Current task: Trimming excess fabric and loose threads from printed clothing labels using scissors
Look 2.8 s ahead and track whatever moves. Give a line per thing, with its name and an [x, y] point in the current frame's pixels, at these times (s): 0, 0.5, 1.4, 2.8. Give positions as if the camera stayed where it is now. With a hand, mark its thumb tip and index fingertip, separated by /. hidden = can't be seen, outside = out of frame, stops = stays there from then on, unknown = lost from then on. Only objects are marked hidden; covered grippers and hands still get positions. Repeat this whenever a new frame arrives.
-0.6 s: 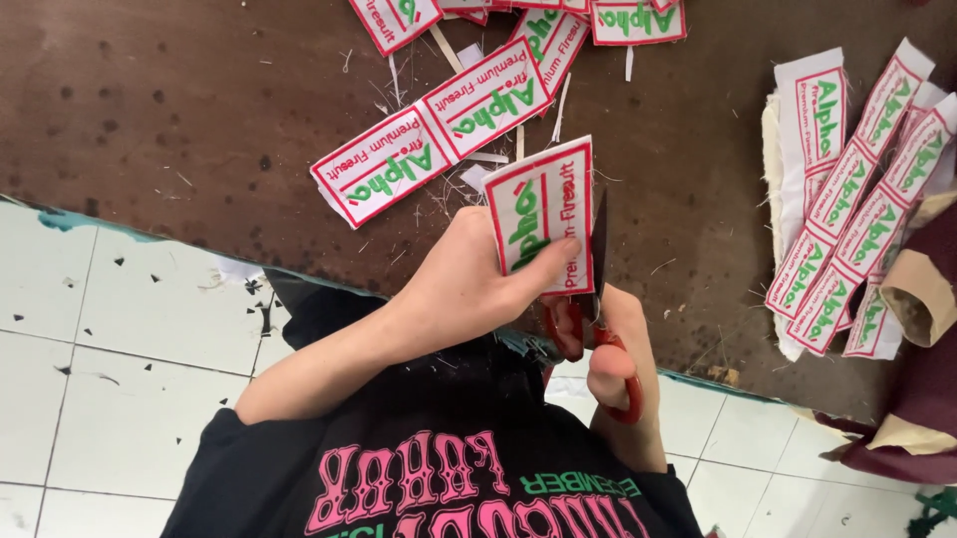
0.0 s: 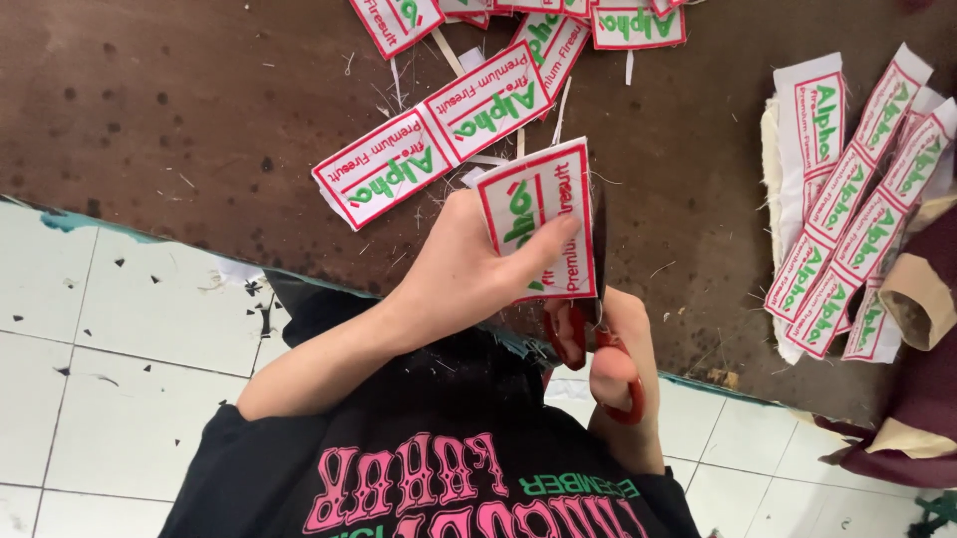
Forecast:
white Alpha label with red border: [540, 223] [541, 234] [540, 241] [525, 266]
left hand: [571, 218]/[557, 250] [571, 227]/[543, 259] [575, 237]/[545, 268] [547, 259]/[553, 217]
right hand: [625, 368]/[555, 328] [610, 357]/[563, 334] [620, 365]/[576, 348] [616, 366]/[554, 341]

